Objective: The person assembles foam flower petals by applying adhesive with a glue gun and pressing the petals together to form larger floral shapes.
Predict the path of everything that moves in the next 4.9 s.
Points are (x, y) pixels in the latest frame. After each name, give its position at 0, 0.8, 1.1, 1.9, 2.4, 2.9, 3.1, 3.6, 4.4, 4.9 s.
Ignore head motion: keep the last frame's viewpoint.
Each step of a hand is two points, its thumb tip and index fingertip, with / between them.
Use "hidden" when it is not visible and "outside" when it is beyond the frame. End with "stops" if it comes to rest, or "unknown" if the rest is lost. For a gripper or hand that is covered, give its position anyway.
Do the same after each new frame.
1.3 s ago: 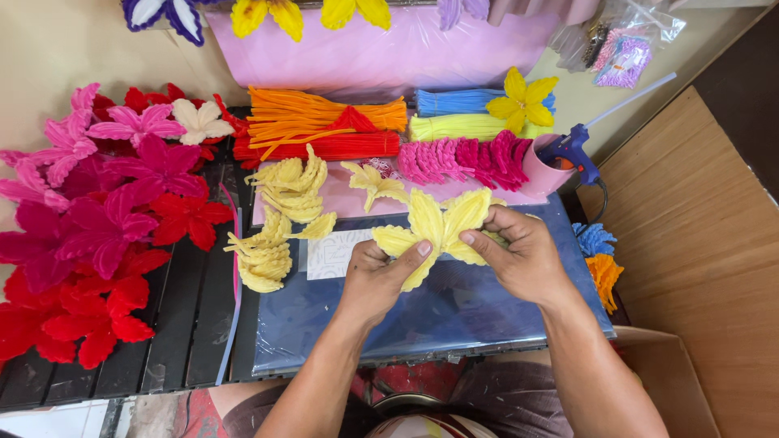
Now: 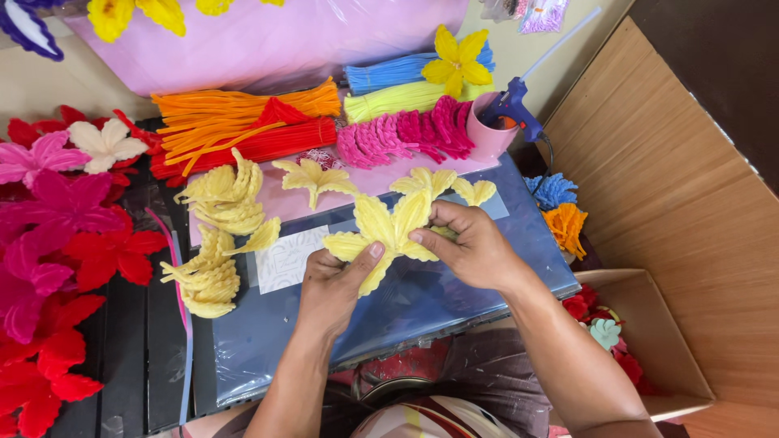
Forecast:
pale yellow five-petal flower: (389, 240) (391, 239) (389, 241) (385, 240) (383, 240) (383, 239) (382, 238) (382, 239) (372, 237) (370, 237)
left hand: (373, 255)/(372, 261) (380, 251)/(378, 256) (386, 248)/(386, 242) (373, 247)/(374, 235) (375, 243)/(378, 243) (373, 246)/(374, 248) (372, 247)/(372, 250) (368, 253)/(370, 261) (363, 243)/(364, 256) (363, 239)/(365, 251)
right hand: (415, 232)/(412, 234) (411, 228)/(411, 230) (412, 231)/(412, 233) (410, 230)/(408, 233) (408, 232)/(410, 237) (407, 232)/(409, 238) (411, 233)/(413, 239) (404, 232)/(406, 237) (396, 231)/(398, 236) (394, 230)/(396, 235)

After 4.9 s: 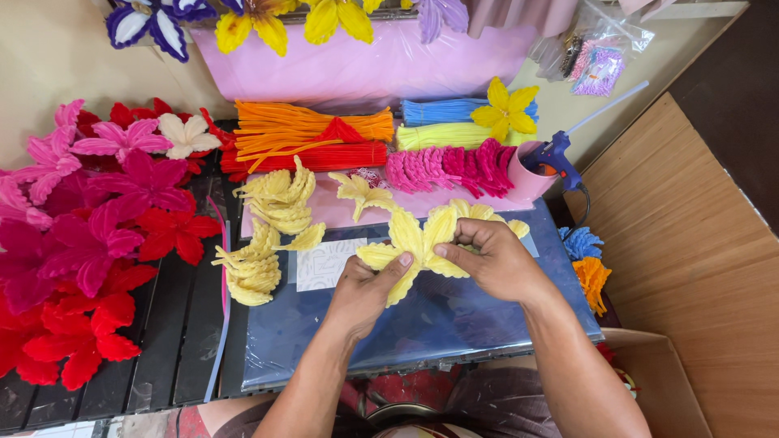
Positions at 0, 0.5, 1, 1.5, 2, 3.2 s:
pale yellow five-petal flower: (416, 252) (413, 250) (417, 251) (413, 253) (407, 254) (375, 260)
left hand: (412, 251)/(411, 263) (398, 260)/(398, 269) (410, 251)/(411, 262) (404, 254)/(403, 264) (398, 256)/(397, 265) (367, 250)/(359, 264)
right hand: (439, 249)/(440, 254) (438, 249)/(440, 253) (445, 251)/(441, 254) (438, 252)/(432, 253) (434, 255)/(432, 258) (389, 249)/(392, 261)

